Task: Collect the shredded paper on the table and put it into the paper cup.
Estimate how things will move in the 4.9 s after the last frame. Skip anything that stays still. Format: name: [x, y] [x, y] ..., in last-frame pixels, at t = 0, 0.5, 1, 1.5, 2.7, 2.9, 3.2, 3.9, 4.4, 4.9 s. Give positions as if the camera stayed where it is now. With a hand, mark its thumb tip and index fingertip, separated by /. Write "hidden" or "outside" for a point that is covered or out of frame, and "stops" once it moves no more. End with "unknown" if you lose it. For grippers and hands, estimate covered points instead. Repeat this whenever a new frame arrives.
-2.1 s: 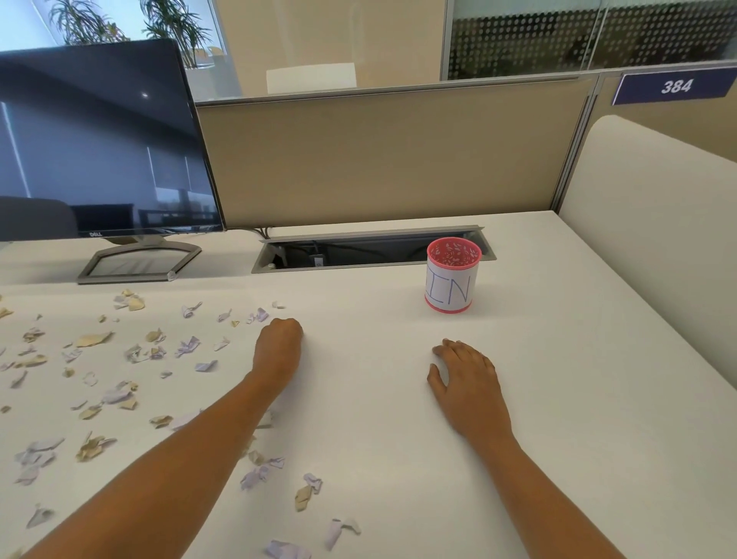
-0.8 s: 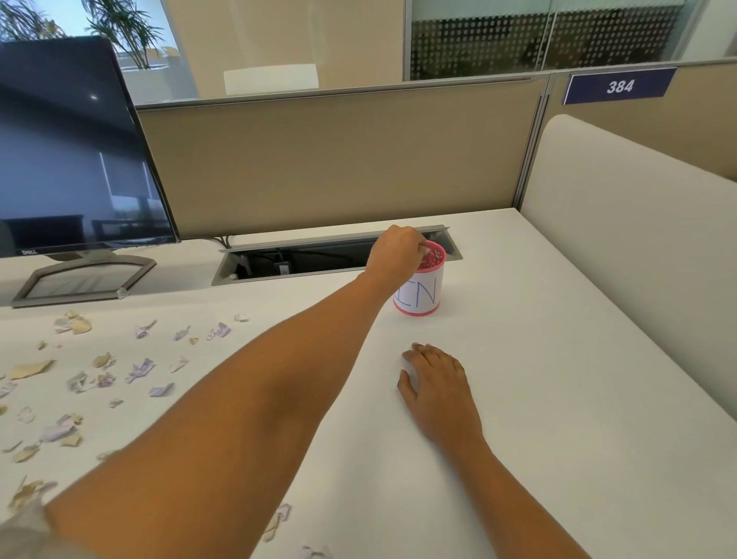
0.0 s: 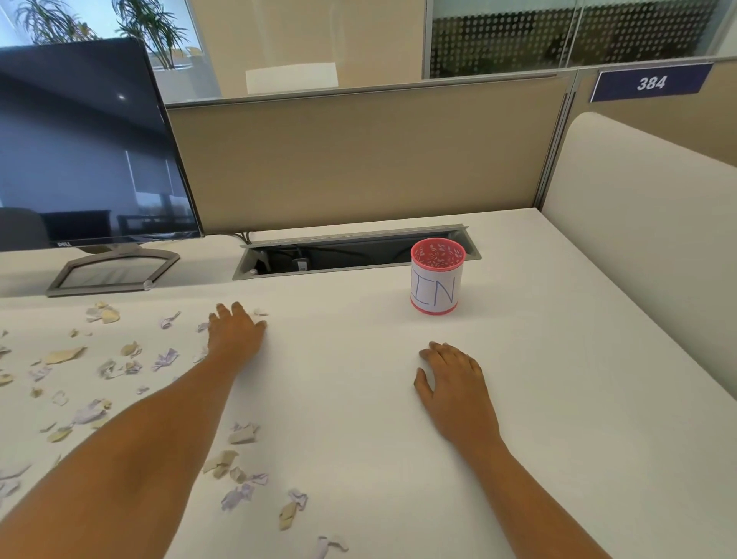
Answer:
left hand: [261, 321]/[233, 304] [274, 318]/[277, 301] [278, 331]/[289, 333] [308, 296]/[313, 291] [364, 297]/[364, 280] [335, 330]/[321, 308] [279, 339]/[253, 323] [205, 377]/[210, 347] [201, 362]/[204, 344] [223, 363]/[233, 371]

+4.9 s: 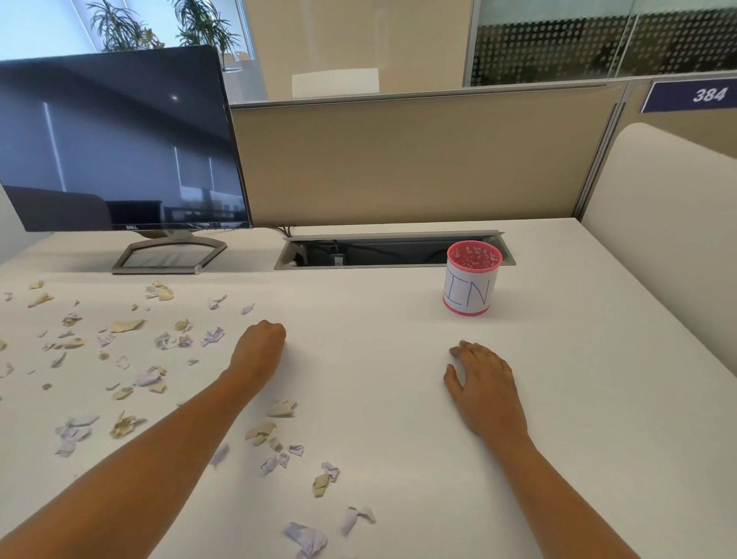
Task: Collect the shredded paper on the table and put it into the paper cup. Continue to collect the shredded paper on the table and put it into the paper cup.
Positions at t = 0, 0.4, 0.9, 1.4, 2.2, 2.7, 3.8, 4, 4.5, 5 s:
bunch of tan and lilac paper scraps: [273, 447] [273, 447] [273, 447] [273, 447] [273, 447] [290, 447] hidden hidden [467, 250] hidden
left hand: [264, 344]/[273, 352] [344, 319]/[347, 316] [472, 239]/[471, 238] [478, 243]/[477, 232] [267, 429]/[275, 404] [268, 475]/[294, 441] [278, 428]/[288, 422] [332, 376]/[342, 368] [463, 258]/[460, 252] [472, 226]/[463, 232]
right hand: [452, 367]/[453, 346] [453, 366]/[454, 346] [453, 372]/[454, 356] [453, 374]/[454, 360] [427, 427]/[422, 406] [342, 536]/[316, 482] [404, 453]/[392, 447] [423, 403]/[412, 399] [480, 269]/[479, 262] [487, 237]/[480, 230]

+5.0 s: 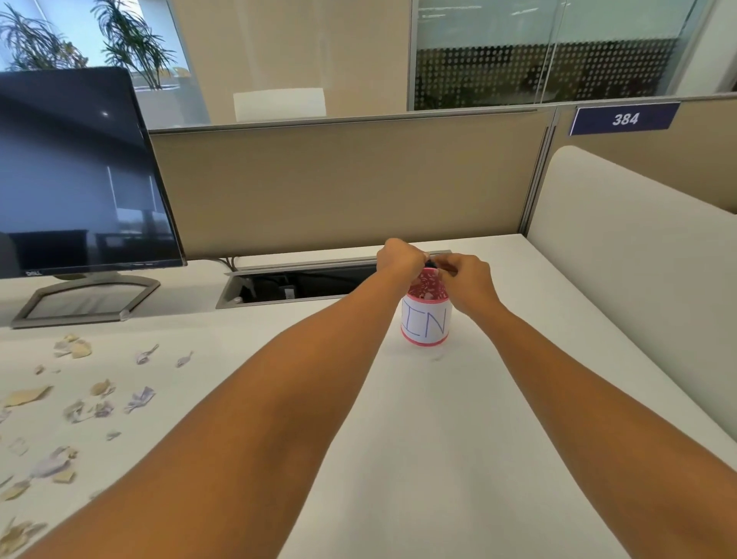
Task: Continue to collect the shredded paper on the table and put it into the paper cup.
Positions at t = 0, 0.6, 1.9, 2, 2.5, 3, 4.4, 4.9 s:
beige paper scrap: hidden hidden hidden hidden [252, 503] [373, 344] hidden hidden
large crumpled lilac paper scrap: outside outside outside outside [356, 501] hidden hidden hidden
left hand: [425, 253]/[416, 259] [348, 353]/[352, 349] outside outside/[219, 550] [245, 494]/[261, 479] [368, 340]/[374, 326] [309, 439]/[315, 418] outside
right hand: [440, 264]/[433, 257] [413, 372]/[398, 369] outside outside [357, 497]/[350, 489] [425, 345]/[422, 335] [384, 406]/[373, 403] outside

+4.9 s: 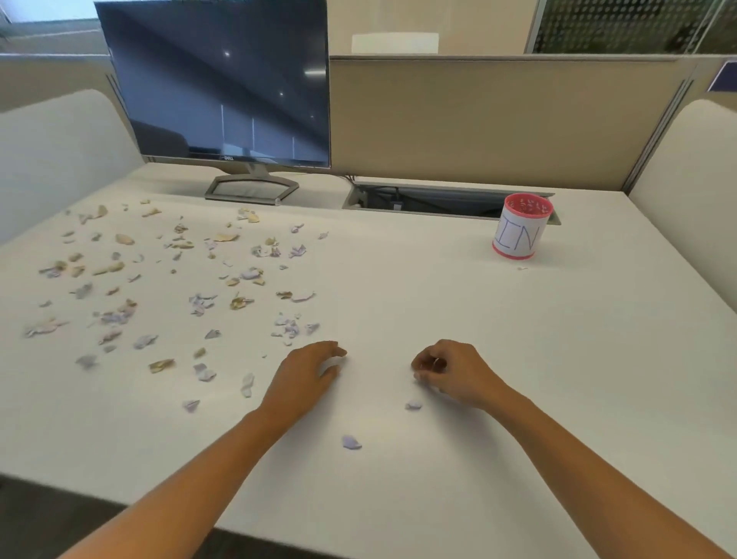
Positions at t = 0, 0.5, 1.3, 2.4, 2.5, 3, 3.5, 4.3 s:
white paper scrap: [248, 385] [248, 385] hidden [502, 204] [515, 192] hidden hidden hidden
left hand: [333, 363]/[343, 349] [229, 400]/[198, 364] [254, 388]/[274, 377] [502, 209]/[502, 201] [516, 197]/[514, 190] [525, 180]/[525, 183] [489, 218]/[490, 216] [246, 355]/[254, 341]
right hand: [417, 369]/[412, 367] [355, 454]/[361, 414] [370, 404]/[357, 412] [527, 223]/[525, 217] [534, 208]/[536, 202] [537, 184]/[536, 181] [505, 213]/[503, 208] [329, 340]/[317, 339]

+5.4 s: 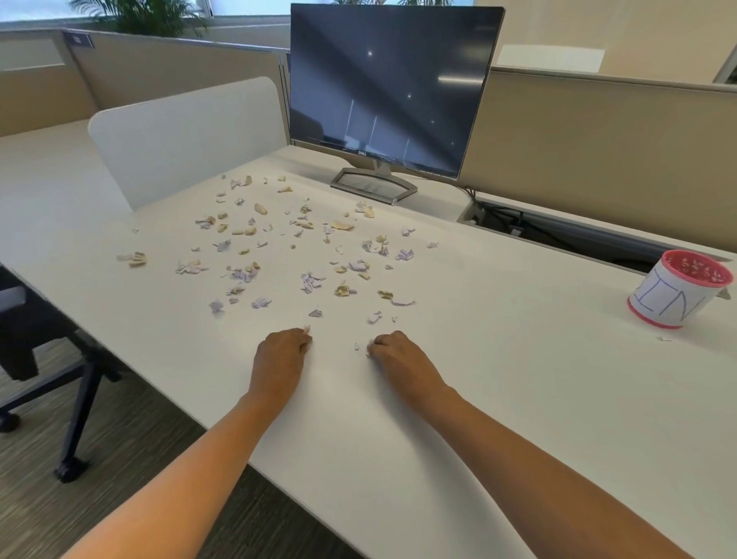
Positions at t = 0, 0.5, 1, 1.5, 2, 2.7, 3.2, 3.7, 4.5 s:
tan and pale paper scraps: [306, 331] [374, 333] [450, 336] [634, 281] [704, 244] hidden hidden hidden hidden
left hand: [299, 339]/[307, 335] [305, 338]/[317, 334] [437, 328]/[449, 329] [623, 276]/[626, 272] [693, 240]/[695, 241] [674, 247]/[679, 246] [527, 310]/[533, 309] [356, 315]/[364, 311] [295, 331]/[318, 297]
right hand: [382, 348]/[379, 358] [411, 360]/[404, 367] [520, 353]/[503, 349] [660, 314]/[652, 308] [720, 256]/[711, 253] [713, 270]/[708, 264] [588, 335]/[569, 329] [429, 338]/[418, 328] [350, 348]/[345, 331]

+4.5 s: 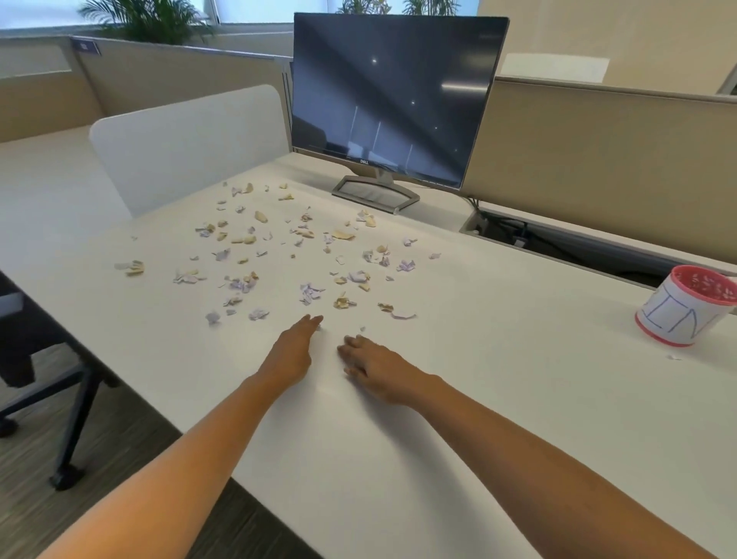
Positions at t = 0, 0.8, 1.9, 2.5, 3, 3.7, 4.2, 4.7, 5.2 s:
small pale lilac paper scraps: hidden hidden [444, 367] [523, 354] hidden hidden hidden hidden hidden
left hand: [292, 344]/[317, 309] [313, 337]/[327, 332] [355, 319]/[363, 319] [464, 320]/[467, 323] [659, 288]/[647, 287] [708, 257]/[704, 260] [657, 270]/[647, 269] [402, 294]/[405, 292] [346, 311]/[355, 291]
right hand: [348, 364]/[343, 345] [407, 390]/[387, 384] [444, 367]/[438, 360] [523, 358]/[519, 351] [675, 295]/[677, 291] outside/[727, 263] [680, 278]/[677, 273] [453, 312]/[453, 310] [388, 320]/[377, 294]

